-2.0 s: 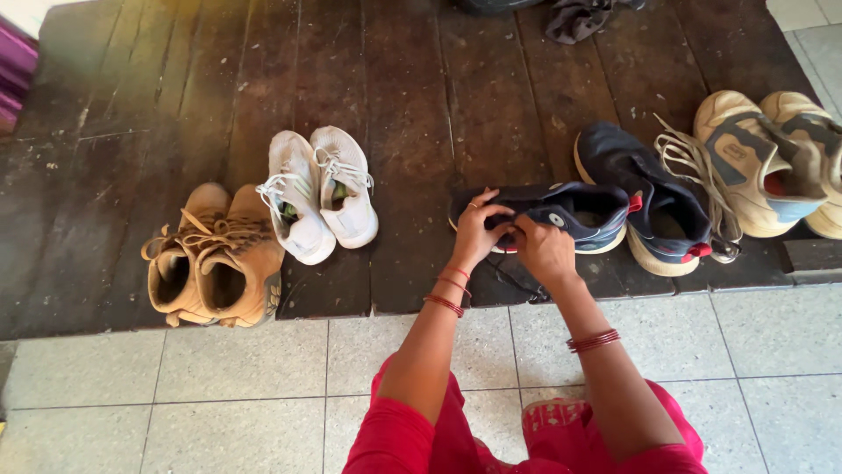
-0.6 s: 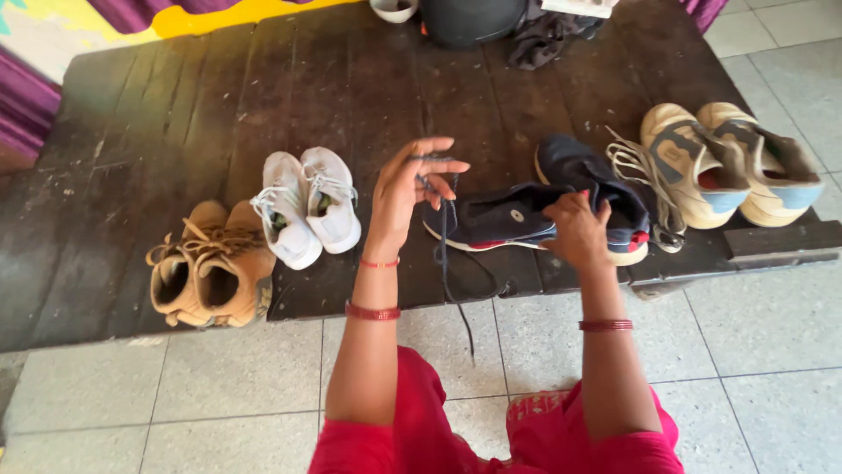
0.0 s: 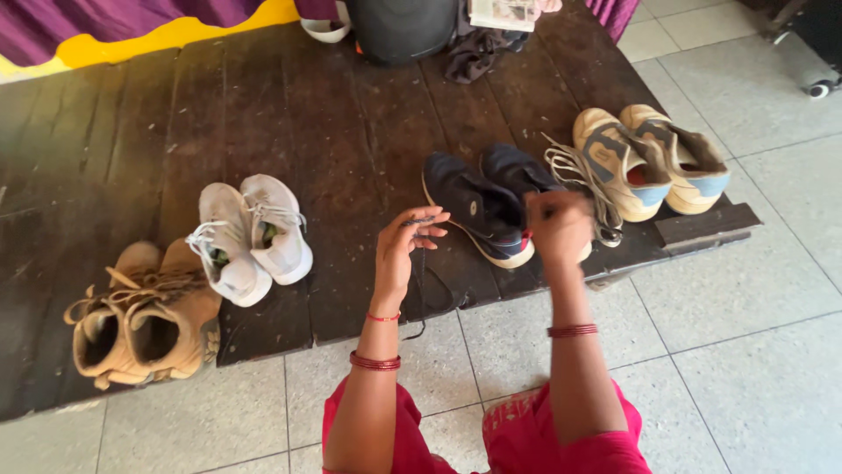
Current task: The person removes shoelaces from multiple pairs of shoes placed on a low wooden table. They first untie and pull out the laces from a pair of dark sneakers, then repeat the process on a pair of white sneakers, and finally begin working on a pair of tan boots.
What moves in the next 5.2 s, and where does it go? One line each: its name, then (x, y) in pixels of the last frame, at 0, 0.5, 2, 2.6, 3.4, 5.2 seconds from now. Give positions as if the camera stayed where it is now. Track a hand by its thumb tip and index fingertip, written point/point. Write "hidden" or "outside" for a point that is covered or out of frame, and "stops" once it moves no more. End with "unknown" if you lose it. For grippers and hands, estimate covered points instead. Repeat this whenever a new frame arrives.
dark shoelaces: (425, 270) (461, 260) (473, 215) (466, 267) (450, 207) (456, 196)
left hand: (413, 219)/(436, 210) (467, 221)/(489, 214) (452, 176)/(468, 173) (416, 208)/(414, 212) (411, 254)/(422, 243) (455, 290)/(467, 261)
right hand: (531, 200)/(539, 203) (597, 241)/(601, 228) (579, 202)/(560, 205) (453, 204)/(445, 223) (456, 104)/(438, 114) (465, 37)/(473, 67)

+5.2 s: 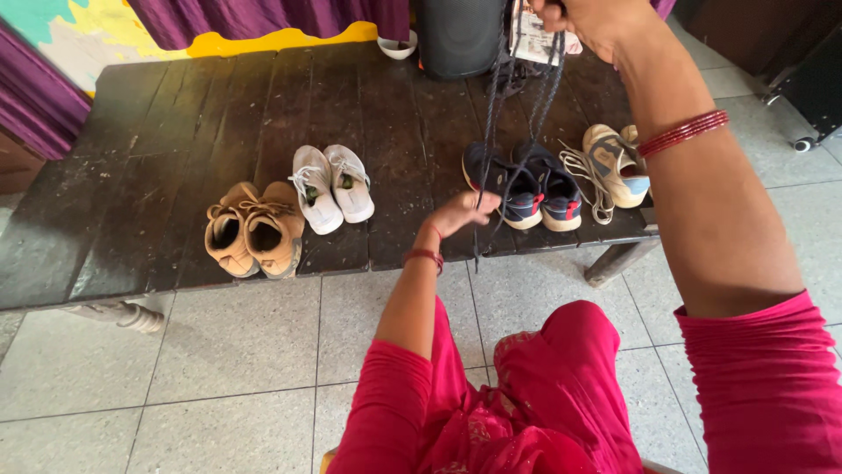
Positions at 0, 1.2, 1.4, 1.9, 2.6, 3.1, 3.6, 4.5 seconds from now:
navy sneaker with red heel tab: (503, 184) (503, 184) (503, 184) (503, 184) (503, 184) (505, 166) (535, 96) (533, 115)
navy sneaker with red heel tab: (551, 187) (551, 187) (551, 187) (551, 187) (551, 187) (564, 122) (579, 86) (574, 123)
dark shoelaces: (507, 118) (531, 126) (481, 138) (515, 203) (481, 163) (465, 159) (475, 141) hidden
left hand: (489, 214)/(500, 196) (543, 57)/(534, 71) (431, 60)/(428, 76) (445, 185)/(433, 160) (487, 145)/(487, 147) (476, 127)/(476, 127) (490, 105)/(490, 105) (518, 126)/(524, 112)
right hand: outside/(539, 8) (519, 132)/(509, 139) (514, 184)/(509, 195) (512, 182)/(519, 187) (525, 167)/(528, 146) (526, 188)/(541, 174) (529, 111)/(550, 109) (535, 188)/(542, 184)

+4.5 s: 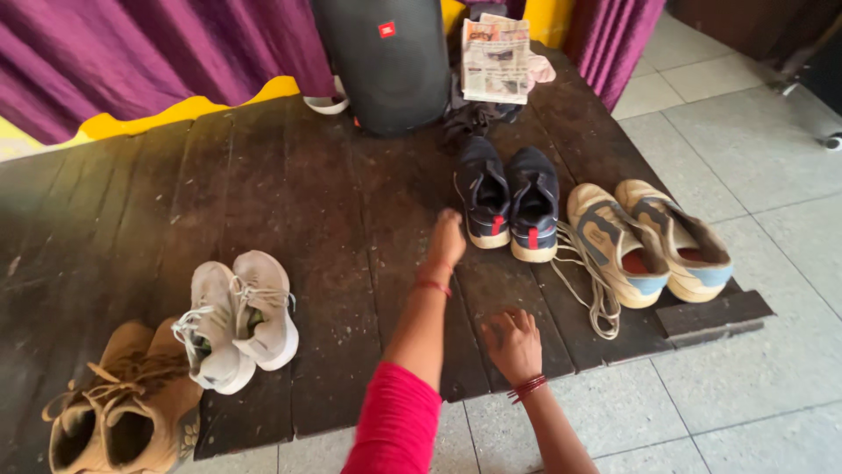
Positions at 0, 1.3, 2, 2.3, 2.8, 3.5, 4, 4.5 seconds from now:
white mesh sneaker: (217, 328) (189, 353) (335, 319) (346, 333) stops
white mesh sneaker: (264, 309) (257, 323) (394, 338) (401, 329) (447, 327) (448, 326) (451, 328) (440, 337)
white shoelace: (262, 295) (255, 305) (406, 322) (405, 315) (459, 327) (508, 312) (457, 317) (444, 314)
left hand: (457, 227)/(461, 208) (267, 376)/(238, 367) (354, 398)/(342, 370) (394, 348)/(378, 352) (447, 365)/(438, 340) (442, 344)/(442, 320) (446, 336)/(439, 317) (336, 302)/(310, 293)
right hand: (486, 329)/(494, 321) (430, 368)/(433, 357) (437, 375)/(440, 369) (425, 368)/(429, 358) (449, 346)/(451, 339) (545, 295)/(541, 300) (446, 350)/(447, 323) (537, 295)/(541, 291)

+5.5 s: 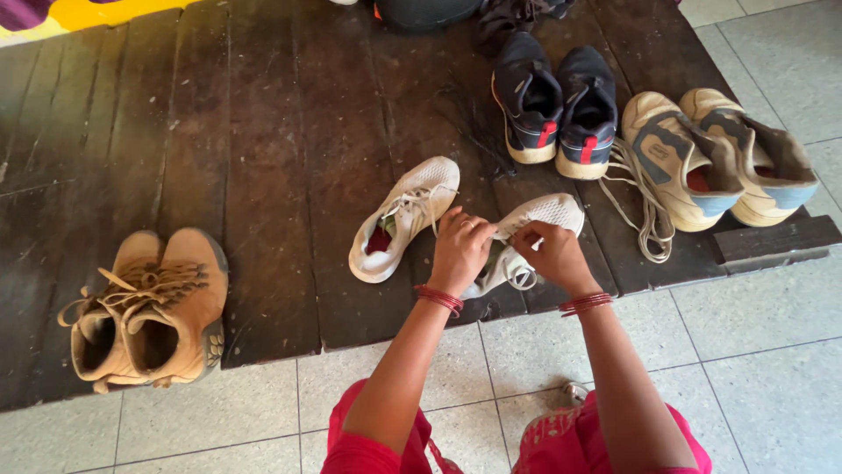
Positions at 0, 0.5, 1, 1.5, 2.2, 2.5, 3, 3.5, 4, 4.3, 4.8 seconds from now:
white mesh sneaker: (524, 241) (526, 244) (530, 242) (529, 234) (511, 230) (502, 229) (511, 233) (520, 247) (522, 252) (515, 233) (506, 234)
white shoelace: (517, 257) (519, 256) (525, 254) (536, 244) (539, 215) (529, 221) (531, 221) (526, 242) (526, 242) (520, 225) (539, 230)
left hand: (490, 234)/(493, 231) (497, 238)/(501, 237) (499, 233)/(505, 234) (494, 225)/(499, 227) (489, 222)/(485, 214) (490, 234)/(484, 229) (490, 244)/(498, 215) (490, 251)/(501, 243) (484, 247)/(489, 239) (470, 230)/(475, 223) (459, 230)/(464, 225)
right hand: (516, 241)/(520, 237) (528, 235)/(537, 245) (537, 239)/(543, 244) (580, 227)/(580, 239) (573, 222)/(578, 215) (514, 229)/(512, 218) (517, 226)/(522, 225) (540, 232)/(537, 240) (584, 197)/(595, 221) (582, 210)/(571, 221) (640, 192)/(630, 211)

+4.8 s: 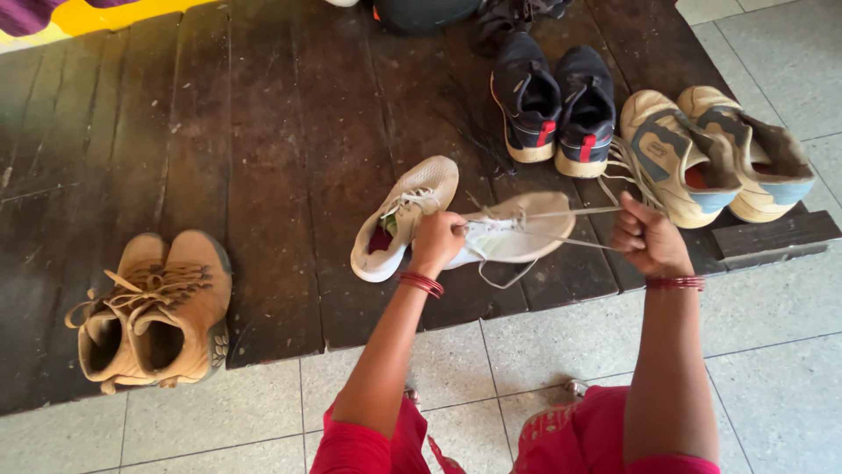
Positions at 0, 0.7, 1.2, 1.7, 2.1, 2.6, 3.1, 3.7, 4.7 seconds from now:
white mesh sneaker: (507, 230) (497, 226) (484, 211) (494, 218) (500, 213) (485, 220) (492, 220) (499, 229) (497, 227)
white shoelace: (539, 226) (513, 224) (546, 214) (525, 222) (497, 216) (448, 207) (506, 215) (517, 225) (573, 215)
left hand: (460, 227)/(465, 222) (485, 234)/(476, 225) (476, 220)/(458, 192) (493, 247)/(489, 228) (475, 200)/(485, 202) (368, 167)/(373, 156) (497, 227)/(495, 218) (497, 240)/(491, 233) (497, 232)/(488, 226)
right hand: (640, 189)/(629, 207) (511, 239)/(519, 222) (628, 210)/(624, 215) (528, 225)/(526, 215) (498, 241)/(501, 226) (501, 239)/(502, 227) (512, 223)/(506, 218) (536, 216)/(535, 223) (715, 197)/(684, 203)

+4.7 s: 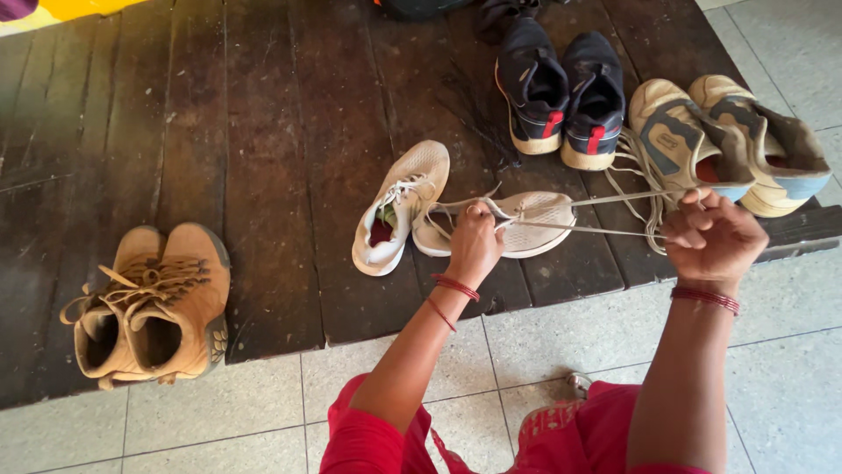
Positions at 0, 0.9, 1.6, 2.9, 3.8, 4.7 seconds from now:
white mesh sneaker: (500, 225) (494, 223) (492, 222) (487, 224) (476, 243) (478, 248)
white shoelace: (579, 215) (595, 203) (521, 216) (595, 234) (472, 213) (458, 219)
left hand: (501, 231)/(491, 224) (496, 225)/(487, 222) (499, 241)/(501, 220) (500, 229)/(484, 201) (429, 179)/(435, 168) (399, 184)/(394, 176)
right hand: (728, 197)/(695, 203) (711, 205)/(715, 197) (520, 224)/(521, 215) outside (509, 240)/(527, 209) (523, 254)/(534, 222)

